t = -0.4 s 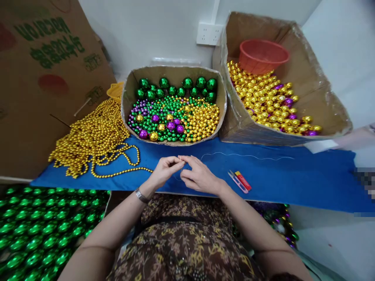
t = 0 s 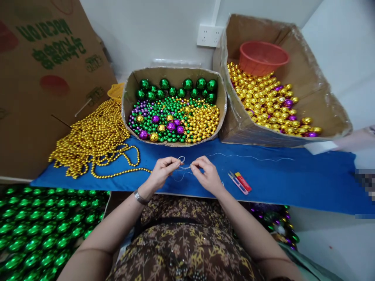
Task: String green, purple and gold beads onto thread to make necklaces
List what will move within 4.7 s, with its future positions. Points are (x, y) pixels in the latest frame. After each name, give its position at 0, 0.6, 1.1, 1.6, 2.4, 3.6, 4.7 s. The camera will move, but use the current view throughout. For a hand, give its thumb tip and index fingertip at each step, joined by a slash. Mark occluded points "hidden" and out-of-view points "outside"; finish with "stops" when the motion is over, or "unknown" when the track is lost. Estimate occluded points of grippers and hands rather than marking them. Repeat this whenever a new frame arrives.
small gold bead strand: (134, 169) (135, 170) (137, 169) (139, 170) (139, 172) (174, 159) (175, 162)
long white thread: (213, 155) (216, 154) (214, 155) (201, 154) (188, 156) (228, 157) (198, 168)
left hand: (181, 162)/(183, 165) (184, 166)/(184, 170) (183, 166)/(186, 166) (183, 162)/(181, 168) (178, 164)/(178, 158) (170, 164)/(170, 166) (159, 167)/(158, 166)
right hand: (192, 166)/(190, 168) (191, 156)/(187, 155) (186, 164)/(184, 163) (204, 150)/(203, 152) (192, 161)/(188, 157) (189, 157)/(188, 151) (207, 157)/(210, 158)

